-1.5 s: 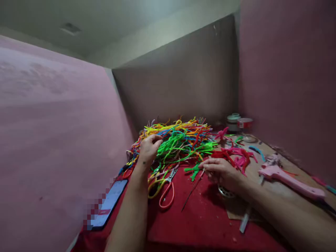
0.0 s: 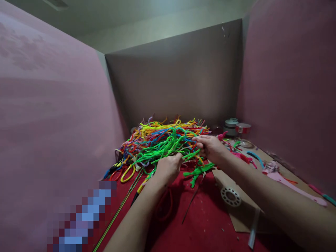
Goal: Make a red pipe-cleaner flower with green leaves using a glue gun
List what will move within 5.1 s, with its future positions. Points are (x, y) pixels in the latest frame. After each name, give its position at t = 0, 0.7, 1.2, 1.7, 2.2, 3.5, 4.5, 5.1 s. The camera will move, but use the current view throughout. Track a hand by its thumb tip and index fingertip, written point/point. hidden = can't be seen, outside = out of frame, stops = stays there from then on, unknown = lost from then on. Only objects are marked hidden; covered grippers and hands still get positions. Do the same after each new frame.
green pipe cleaner: (191, 142) (221, 163) (204, 164) (205, 153) (197, 159) (195, 167) (201, 168) (199, 167)
left hand: (182, 160)/(181, 161) (177, 157)/(179, 149) (208, 175)/(206, 151) (188, 150)/(189, 153) (192, 154)/(196, 155) (191, 153)/(193, 156) (202, 170)/(204, 172) (197, 163)/(195, 172)
right hand: (195, 139)/(195, 140) (209, 152)/(209, 154) (207, 152)/(210, 151) (208, 151)/(211, 153) (204, 160)/(201, 159) (197, 170)/(203, 176) (204, 172)/(209, 172) (202, 168)/(203, 175)

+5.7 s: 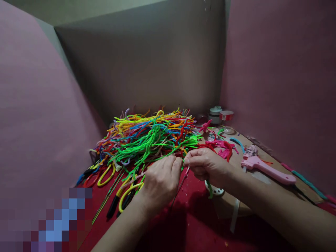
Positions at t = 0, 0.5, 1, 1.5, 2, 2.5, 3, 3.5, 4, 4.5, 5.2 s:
green pipe cleaner: (183, 162) (182, 167) (186, 157) (184, 161) (178, 164) (182, 156) (184, 163) (179, 171) (179, 153) (179, 165) (166, 164)
left hand: (181, 169)/(184, 164) (178, 167)/(176, 173) (182, 165)/(188, 158) (181, 168)/(185, 170) (178, 163)/(180, 172) (177, 167)/(189, 161) (182, 171)/(183, 169) (178, 169)/(178, 171) (167, 155)/(173, 156) (176, 162)/(179, 162) (156, 147)/(162, 149)
right hand: (185, 162)/(191, 164) (188, 170)/(179, 172) (188, 157)/(191, 160) (191, 165)/(190, 174) (186, 164)/(180, 166) (185, 162)/(187, 164) (185, 166)/(186, 170) (190, 165)/(180, 165) (187, 157)/(186, 165) (184, 169)/(186, 172) (176, 175)/(177, 181)

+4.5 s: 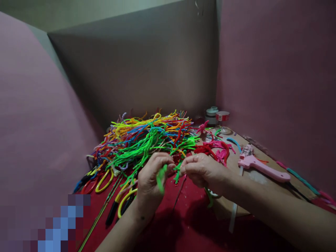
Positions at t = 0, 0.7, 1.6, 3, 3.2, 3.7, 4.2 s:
green pipe cleaner: (177, 168) (164, 168) (149, 159) (160, 153) (163, 150) (161, 150) (167, 157)
left hand: (173, 165)/(176, 165) (153, 152)/(159, 153) (150, 152)/(146, 155) (121, 148)/(123, 146) (123, 149)/(123, 148) (121, 151)/(120, 150) (163, 162)/(165, 155)
right hand: (181, 172)/(184, 175) (174, 179)/(175, 184) (172, 184)/(174, 198) (190, 144)/(193, 154) (191, 142)/(194, 152) (192, 142)/(193, 153) (189, 147)/(195, 155)

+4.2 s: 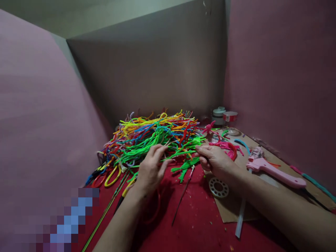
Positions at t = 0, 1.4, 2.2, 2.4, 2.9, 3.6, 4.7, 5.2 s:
bunch of orange pipe cleaners: hidden hidden hidden hidden hidden hidden (189, 113) (208, 139)
left hand: (169, 161)/(171, 154) (148, 131)/(151, 131) (158, 140)/(160, 138) (158, 142)/(159, 137) (159, 144)/(158, 137) (156, 139)/(160, 131) (180, 122)/(181, 123) (175, 125)/(174, 125)
right hand: (195, 146)/(200, 155) (182, 174)/(189, 183) (182, 178)/(190, 187) (181, 179)/(190, 188) (181, 179)/(189, 189) (186, 185)/(188, 191) (191, 150)/(187, 145) (205, 137)/(202, 142)

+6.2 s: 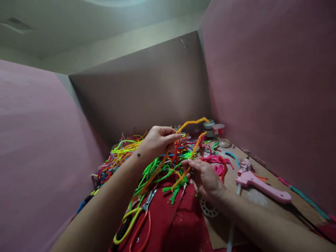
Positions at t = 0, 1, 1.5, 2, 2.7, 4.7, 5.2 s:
bunch of orange pipe cleaners: (190, 162) (179, 181) (179, 179) (179, 182) (184, 174) (187, 184) (188, 186)
right hand: (188, 160)/(184, 163) (176, 176)/(176, 180) (174, 180)/(176, 185) (174, 180)/(176, 186) (180, 170)/(182, 173) (180, 174)/(179, 177) (181, 171)/(180, 172)

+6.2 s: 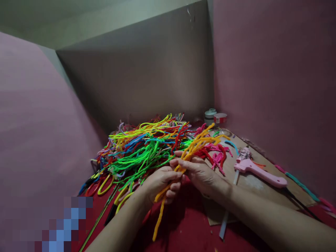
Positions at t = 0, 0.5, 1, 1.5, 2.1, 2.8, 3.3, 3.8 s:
bunch of orange pipe cleaners: (182, 164) (185, 160) (187, 159) (186, 158) (164, 152) (170, 157) (169, 164) (171, 168)
left hand: (184, 174)/(184, 180) (174, 175)/(173, 181) (173, 175)/(175, 176) (164, 171)/(169, 170) (151, 162)/(153, 161) (158, 166)/(160, 162) (160, 170)/(162, 166) (162, 172)/(165, 173)
right hand: (180, 159)/(177, 153) (188, 148)/(187, 150) (182, 158)/(179, 157) (182, 158)/(180, 153) (196, 142)/(196, 144) (184, 154)/(183, 160) (190, 155)/(189, 162) (195, 148)/(194, 155)

